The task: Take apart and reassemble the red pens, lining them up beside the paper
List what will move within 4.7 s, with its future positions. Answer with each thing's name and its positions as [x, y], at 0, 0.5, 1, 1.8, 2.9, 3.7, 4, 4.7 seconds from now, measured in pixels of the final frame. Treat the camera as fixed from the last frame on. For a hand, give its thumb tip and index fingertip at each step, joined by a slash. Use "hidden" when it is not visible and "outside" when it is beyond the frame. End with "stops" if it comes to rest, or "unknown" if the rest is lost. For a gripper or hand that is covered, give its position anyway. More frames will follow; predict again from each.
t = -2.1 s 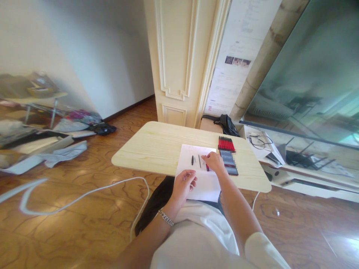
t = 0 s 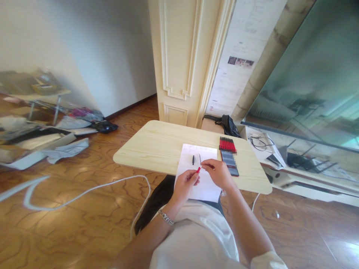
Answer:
thin ink refill: [200, 159] [200, 159] [200, 159] [205, 154] [201, 163] stops
right hand: [205, 166]/[200, 165] [204, 167]/[200, 166] [207, 162]/[203, 160] [205, 151]/[203, 149] [201, 164]/[200, 166] [200, 164]/[198, 164] [197, 159]/[198, 160] [207, 153]/[205, 153]

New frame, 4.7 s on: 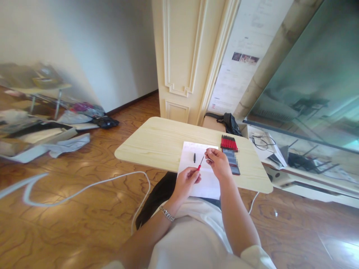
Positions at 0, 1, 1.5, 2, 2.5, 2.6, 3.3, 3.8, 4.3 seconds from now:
black pen grip tip: [195, 158] [195, 158] [197, 157] [207, 149] [208, 149] [207, 150] [203, 161] stops
left hand: [200, 172]/[200, 172] [197, 172]/[198, 171] [196, 170]/[197, 170] [199, 172]/[199, 172] [199, 173]/[199, 172] [199, 173]/[199, 172] [200, 172]/[202, 175] [200, 173]/[203, 178] [201, 175]/[203, 179]
right hand: [209, 151]/[207, 151] [200, 161]/[198, 160] [196, 154]/[197, 156] [210, 146]/[209, 147] [210, 146]/[209, 148] [210, 146]/[208, 147] [206, 158]/[204, 158] [208, 159]/[206, 159] [206, 162]/[205, 162]

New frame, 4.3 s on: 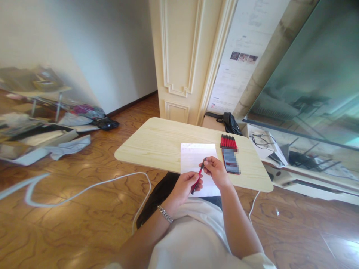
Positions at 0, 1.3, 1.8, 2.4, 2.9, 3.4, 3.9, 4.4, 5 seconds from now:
red pen barrel: [197, 181] [199, 179] [199, 180] [199, 184] [199, 169] [222, 158] [225, 159] [226, 159] [214, 149]
black pen grip tip: [203, 164] [205, 169] [204, 169] [203, 169] [187, 156] [209, 165] [213, 169] [214, 168] [200, 153]
left hand: [200, 175]/[202, 179] [204, 178]/[203, 178] [204, 178]/[202, 179] [204, 179]/[204, 180] [199, 165]/[197, 165] [204, 171]/[202, 165] [197, 168]/[196, 165] [189, 154]/[190, 151] [191, 159]/[191, 156]
right hand: [205, 162]/[204, 162] [206, 163]/[206, 165] [204, 163]/[205, 166] [207, 163]/[201, 163] [206, 166]/[204, 163] [233, 152]/[226, 154] [233, 151]/[227, 157] [235, 151]/[230, 156] [218, 141]/[209, 148]

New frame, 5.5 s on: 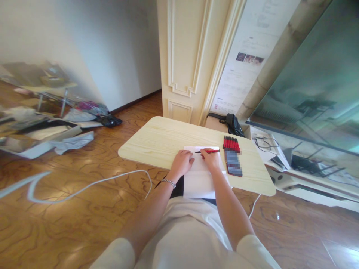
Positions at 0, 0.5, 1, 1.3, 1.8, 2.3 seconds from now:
red pen barrel: [211, 152] [211, 152] [212, 152] [210, 152] [215, 152] [225, 150]
black pen grip tip: [200, 152] [200, 153] [201, 152] [199, 153] [202, 150] [212, 154]
right hand: [202, 150]/[201, 152] [203, 152]/[202, 153] [204, 151]/[202, 153] [202, 152]/[201, 154] [205, 149]/[205, 151] [222, 143]/[220, 145]

